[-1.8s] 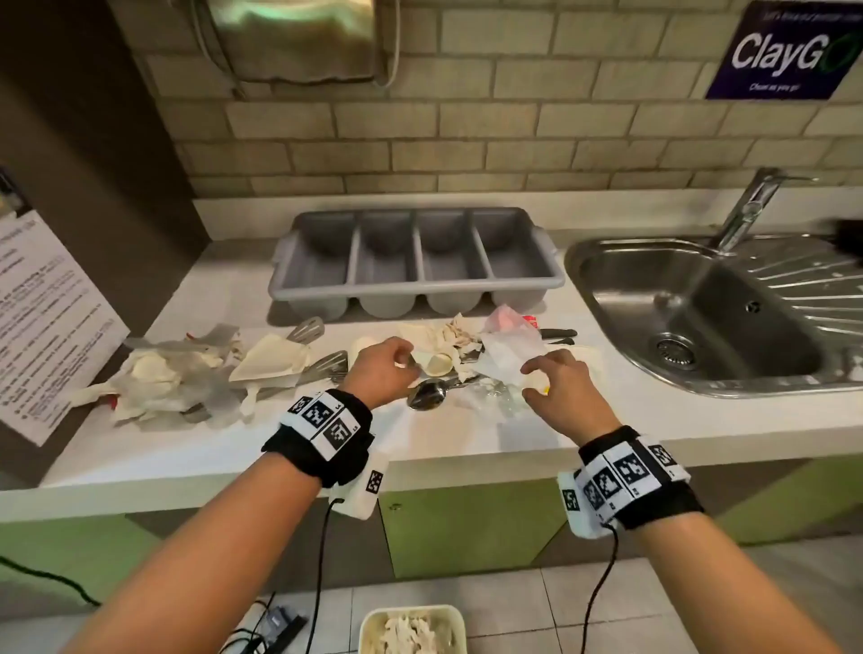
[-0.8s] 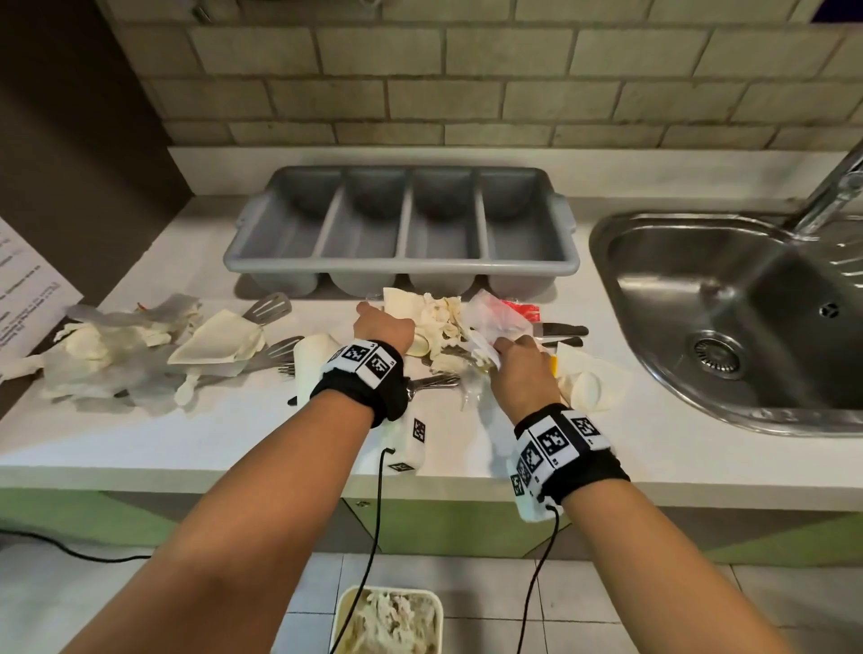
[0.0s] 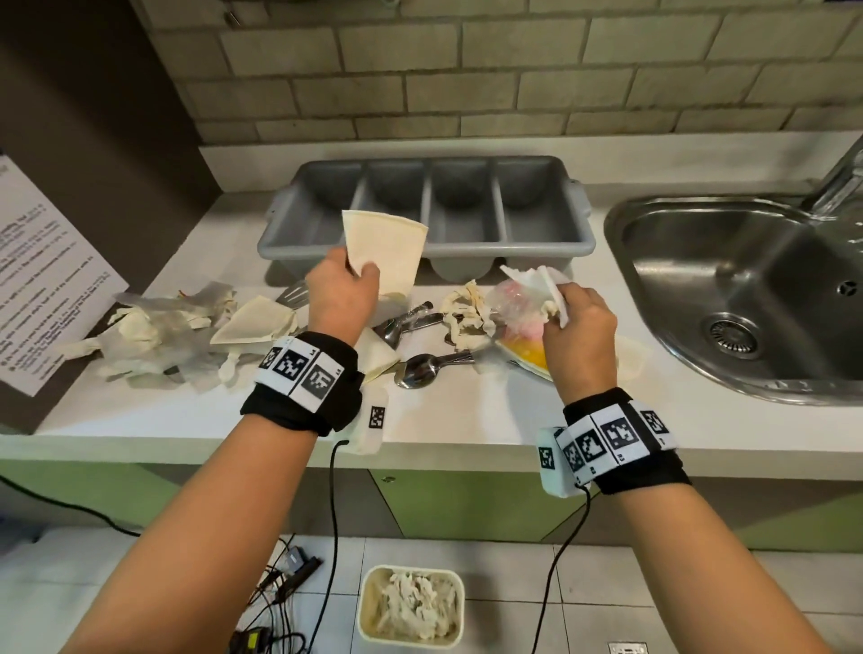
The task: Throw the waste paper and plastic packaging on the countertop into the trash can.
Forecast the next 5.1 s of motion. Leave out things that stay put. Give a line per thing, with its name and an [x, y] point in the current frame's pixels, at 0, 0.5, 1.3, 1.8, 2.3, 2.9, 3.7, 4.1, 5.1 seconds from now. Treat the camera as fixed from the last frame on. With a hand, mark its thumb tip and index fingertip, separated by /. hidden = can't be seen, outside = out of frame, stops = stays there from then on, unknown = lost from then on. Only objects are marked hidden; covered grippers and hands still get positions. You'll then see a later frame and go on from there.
flattened cream paper cup: [384, 249] [307, 407] [356, 592] [395, 590] [399, 601] stops
crumpled white plastic wrapper: [533, 293] [416, 457] [386, 605] [411, 596] [415, 619] [415, 619] [415, 619] hidden hidden
translucent plastic sheet with crumpled tissue: [468, 314] [468, 314] [468, 314] [468, 314] [468, 314] [468, 314] [468, 314] [502, 304] [482, 289]
crushed white paper cup: [628, 359] [628, 359] [628, 359] [628, 359] [628, 359] [628, 359] [628, 359] [628, 359] [619, 340]
left hand: [366, 260]/[355, 255] [288, 409]/[290, 392] [340, 599]/[347, 583] [382, 592]/[386, 577] [386, 607]/[387, 588] [383, 606]/[392, 593] [413, 406]/[417, 372] [522, 348]/[495, 289] [457, 302]/[473, 301]
right hand: [556, 314]/[555, 280] [459, 429]/[463, 405] [416, 616]/[410, 590] [420, 606]/[417, 590] [416, 631]/[424, 589] [430, 608]/[422, 589] [549, 431]/[550, 412] [585, 363]/[601, 338] [615, 369]/[607, 341]

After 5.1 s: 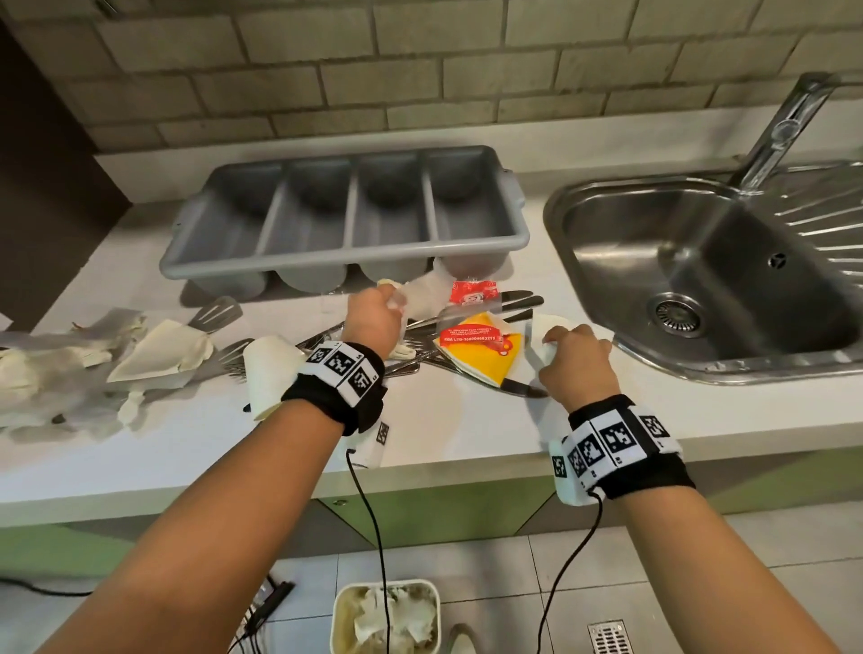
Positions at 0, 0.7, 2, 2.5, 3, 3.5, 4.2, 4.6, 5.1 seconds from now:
translucent plastic sheet with crumpled tissue: [415, 293] [284, 381] [381, 612] [378, 625] [378, 625] [378, 625] hidden hidden hidden
crushed white paper cup: [558, 336] [443, 438] [407, 619] [414, 614] stops
left hand: [388, 310]/[406, 306] [299, 402]/[296, 374] [360, 615]/[370, 597] [373, 629]/[376, 617] [337, 608]/[353, 578] [314, 425]/[329, 392] [362, 317]/[368, 311] [403, 302]/[436, 283] [429, 280]/[447, 276]
right hand: [557, 367]/[548, 336] [417, 510]/[437, 443] [414, 638]/[411, 616] outside/[415, 637] [366, 606]/[367, 579] [430, 477]/[436, 448] [500, 362]/[519, 323] [496, 363]/[511, 330] [499, 357]/[505, 341]

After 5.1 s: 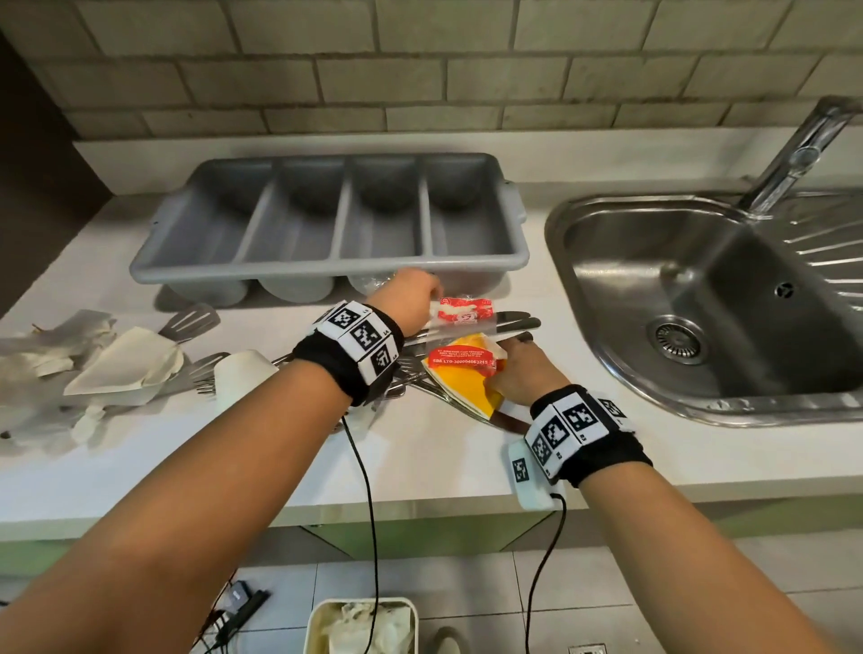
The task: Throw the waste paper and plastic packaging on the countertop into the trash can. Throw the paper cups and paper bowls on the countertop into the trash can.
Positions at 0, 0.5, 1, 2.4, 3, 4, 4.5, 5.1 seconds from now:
red and clear plastic wrapper: [462, 313] [464, 310] [444, 284] [349, 651] [356, 621] [326, 651] stops
flattened yellow paper cup: [465, 373] [476, 388] [494, 363] outside [380, 639] [368, 635] stops
left hand: [420, 298]/[439, 293] [475, 370]/[479, 334] [418, 294]/[433, 283] outside [352, 651]/[365, 624] [326, 618]/[340, 597] [212, 489]/[227, 462] [133, 398]/[136, 354]
right hand: [491, 383]/[498, 364] [496, 371]/[507, 353] [539, 356]/[531, 352] outside outside/[390, 620] [347, 647]/[346, 615] [303, 534]/[295, 505] [222, 426]/[268, 373]

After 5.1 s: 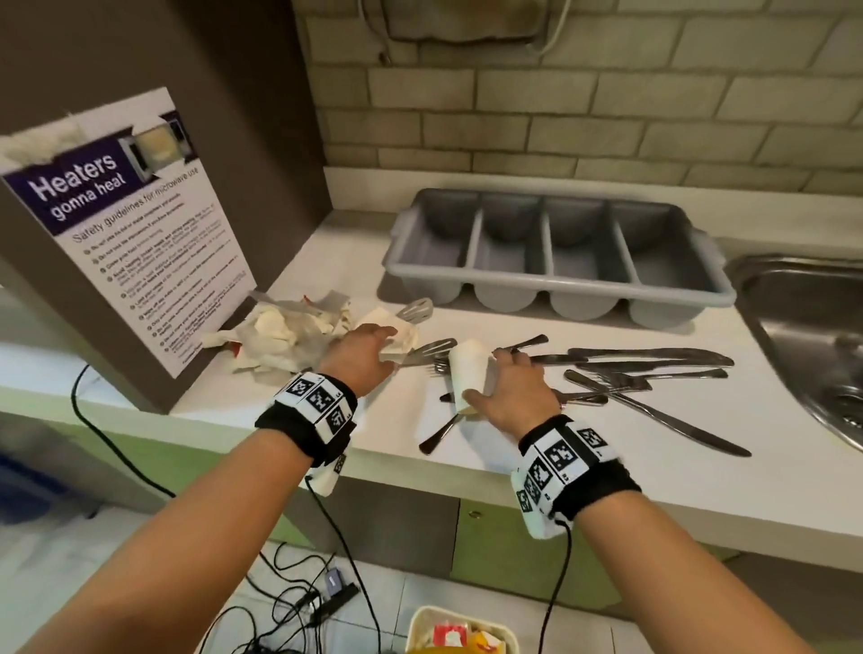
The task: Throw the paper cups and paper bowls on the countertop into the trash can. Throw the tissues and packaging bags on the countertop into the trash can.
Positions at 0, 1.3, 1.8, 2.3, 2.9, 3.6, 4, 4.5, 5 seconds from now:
white paper cup: [471, 372] [498, 342] [540, 422] [534, 638] outside [486, 650] stops
flattened cream paper cup: [391, 332] [384, 295] [455, 412] [456, 630] [442, 643] stops
left hand: [394, 361]/[393, 327] [349, 281]/[351, 252] [411, 400]/[407, 384] [432, 624]/[426, 604] [421, 649]/[427, 635] outside/[441, 642] [480, 619]/[488, 604] [431, 454]/[443, 437] [282, 365]/[264, 320]
right hand: [468, 395]/[496, 360] [463, 355]/[517, 328] [528, 452]/[565, 408] outside/[562, 613] outside outside outside/[494, 641] [494, 517]/[474, 494] [379, 400]/[374, 374]

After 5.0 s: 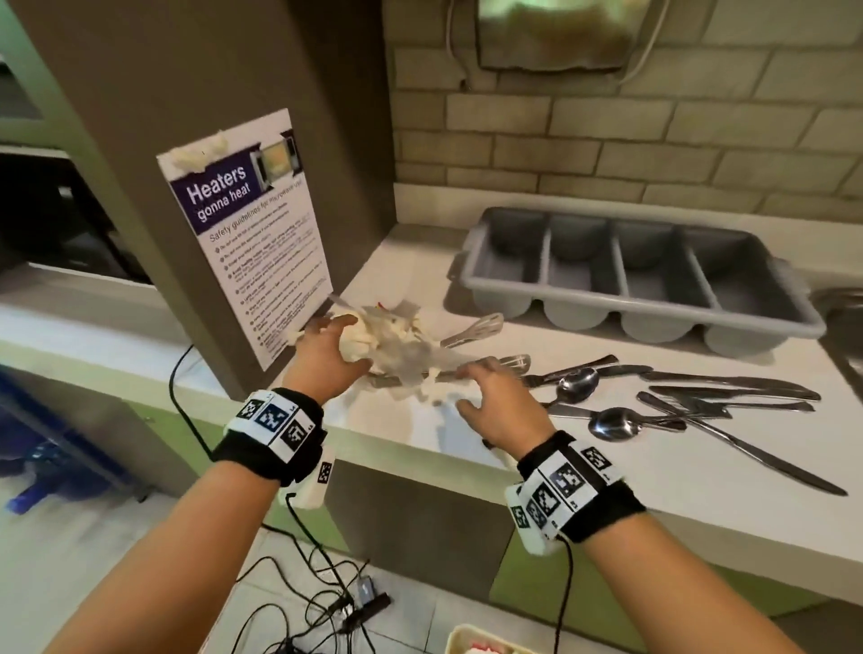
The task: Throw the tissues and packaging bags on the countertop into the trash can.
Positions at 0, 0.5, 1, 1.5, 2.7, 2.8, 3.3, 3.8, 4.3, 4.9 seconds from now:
crumpled white tissue: [357, 337] [372, 335] [371, 325] [372, 326] [375, 301] [378, 300] [503, 311] [606, 627] outside outside
clear plastic packaging with twisted tissue: [403, 353] [403, 353] [398, 331] [390, 332] [479, 297] [488, 301] [631, 321] [706, 605] outside outside
left hand: [369, 365]/[353, 322] [372, 357]/[366, 315] [370, 338]/[371, 306] [379, 338]/[369, 312] [368, 309]/[366, 291] [371, 310]/[369, 290] [497, 347]/[494, 304] outside/[603, 636] outside outside
right hand: [463, 405]/[457, 380] [400, 372]/[386, 344] [420, 340]/[407, 342] [379, 371]/[383, 319] [492, 319]/[495, 316] [501, 323]/[504, 320] [637, 356]/[644, 351] [694, 629]/[705, 618] outside outside

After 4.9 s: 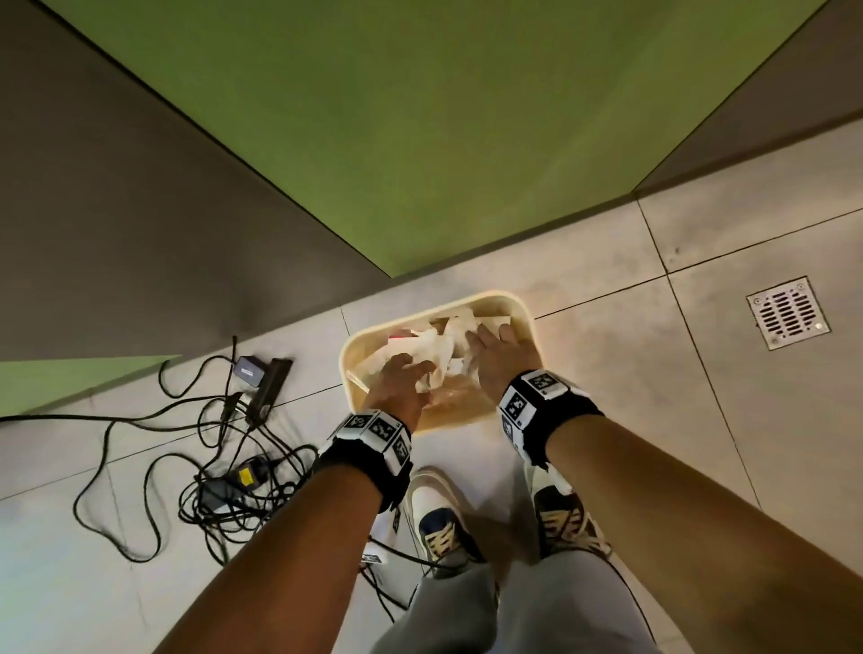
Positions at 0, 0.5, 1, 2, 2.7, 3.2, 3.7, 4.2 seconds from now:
crumpled white tissue: [411, 353] [434, 354] [434, 354] [434, 354] hidden hidden hidden hidden
clear plastic packaging with twisted tissue: [464, 342] [481, 355] [481, 355] [481, 355] hidden hidden hidden hidden
left hand: [424, 393]/[431, 365] [437, 378]/[429, 346] [428, 364]/[435, 331] unknown
right hand: [480, 363]/[470, 332] [495, 338]/[491, 315] [537, 402]/[512, 357] unknown

